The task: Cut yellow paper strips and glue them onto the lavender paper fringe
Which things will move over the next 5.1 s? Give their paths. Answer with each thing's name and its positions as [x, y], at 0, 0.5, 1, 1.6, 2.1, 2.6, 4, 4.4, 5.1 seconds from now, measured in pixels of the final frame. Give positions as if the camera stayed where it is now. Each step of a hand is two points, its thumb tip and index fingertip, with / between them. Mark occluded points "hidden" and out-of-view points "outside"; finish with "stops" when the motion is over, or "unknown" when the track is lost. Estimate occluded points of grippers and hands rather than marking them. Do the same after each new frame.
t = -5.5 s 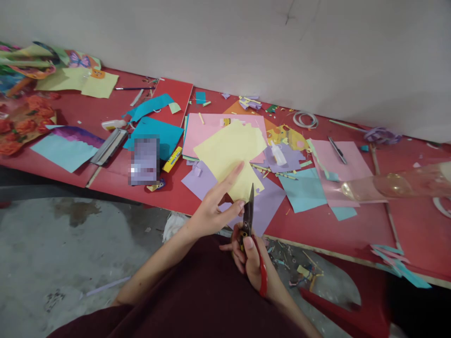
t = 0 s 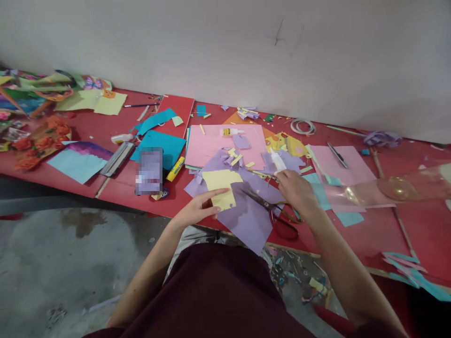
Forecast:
yellow patterned pencil: [280, 182] [286, 184] [269, 206] [256, 207] [264, 198] [266, 203] [263, 200] [262, 201] [262, 204]
left hand: [223, 209]/[228, 190] [226, 216]/[235, 210] [223, 212]/[229, 201] stops
right hand: [282, 181]/[275, 176] [305, 187]/[293, 180] [256, 201]/[247, 202] [241, 198]/[238, 199] [239, 197]/[241, 200] stops

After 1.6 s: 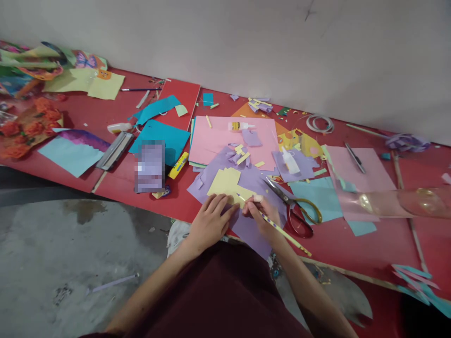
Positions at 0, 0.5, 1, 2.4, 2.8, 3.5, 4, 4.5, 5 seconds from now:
yellow patterned pencil: [275, 225] [282, 212] [286, 220] [281, 214] [280, 216] stops

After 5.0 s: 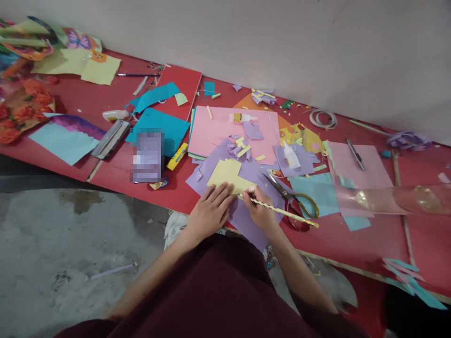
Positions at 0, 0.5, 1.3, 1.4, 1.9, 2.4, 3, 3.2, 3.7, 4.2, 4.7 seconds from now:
left hand: [230, 208]/[236, 195] [230, 208]/[235, 194] [226, 205]/[233, 194] [208, 190]/[214, 177] [168, 165]/[159, 147] [151, 170]/[135, 155] [152, 171]/[136, 155] [150, 170]/[134, 155] [177, 182]/[172, 185] [231, 201]/[235, 194] [230, 201]/[235, 194]

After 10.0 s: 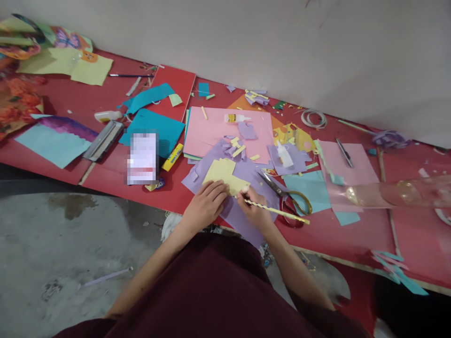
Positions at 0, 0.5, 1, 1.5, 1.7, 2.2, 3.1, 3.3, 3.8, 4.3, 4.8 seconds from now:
pale yellow paper sheet with cut edges: [224, 177] [224, 176] [224, 177] [224, 189] [223, 188] [222, 196] [221, 194] [220, 194] [220, 195] [234, 190] [227, 183]
scissors with red and brass handles: [281, 193] [281, 193] [281, 193] [281, 193] [280, 191] [286, 196] [267, 200] [268, 198] [249, 190] [280, 189] [288, 198]
yellow patterned pencil: [273, 209] [278, 209] [281, 212] [264, 191] [237, 191] [227, 194] [292, 182] stops
left hand: [225, 201]/[231, 193] [225, 201]/[231, 193] [226, 201]/[232, 192] [225, 201]/[227, 187] [225, 199]/[228, 186] [223, 186]/[229, 180] [224, 203]/[230, 186] [226, 202]/[228, 193] [229, 196]/[237, 188] [235, 227]/[247, 217] [242, 204]/[246, 199]
right hand: [238, 194]/[241, 198] [241, 193]/[243, 197] [242, 194]/[243, 198] [273, 178]/[269, 164] [283, 189]/[275, 178] [288, 207]/[289, 195] [260, 210]/[267, 195] [258, 207]/[264, 194] [242, 201]/[247, 186] [263, 201]/[276, 185] [275, 205]/[277, 194]

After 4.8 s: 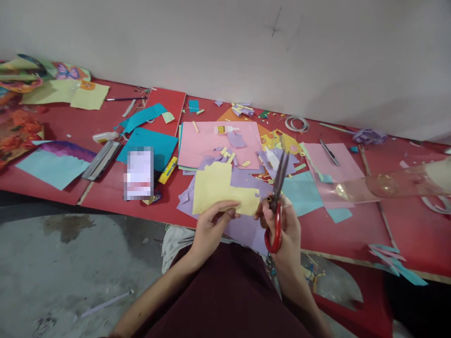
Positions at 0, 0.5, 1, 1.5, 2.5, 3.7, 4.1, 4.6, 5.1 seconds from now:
pale yellow paper sheet with cut edges: [220, 191] [210, 174] [212, 173] [212, 176] [215, 185] [217, 194] [216, 192] [218, 183] [218, 178]
scissors with red and brass handles: [276, 200] [243, 230] [252, 209] [238, 226] [243, 218] [246, 215] [246, 216] [245, 221] [242, 221]
left hand: [236, 209]/[239, 205] [227, 192]/[224, 176] [227, 194]/[225, 177] [230, 192]/[224, 180] [236, 203]/[237, 190] [241, 220]/[240, 193] [240, 218]/[240, 193] [238, 209]/[242, 194] [235, 204]/[237, 188]
right hand: [265, 208]/[267, 197] [249, 253]/[230, 223] [256, 219]/[240, 206] [234, 252]/[224, 216] [239, 234]/[228, 207] [243, 234]/[230, 210] [243, 234]/[233, 206] [240, 234]/[231, 208] [238, 237]/[228, 216]

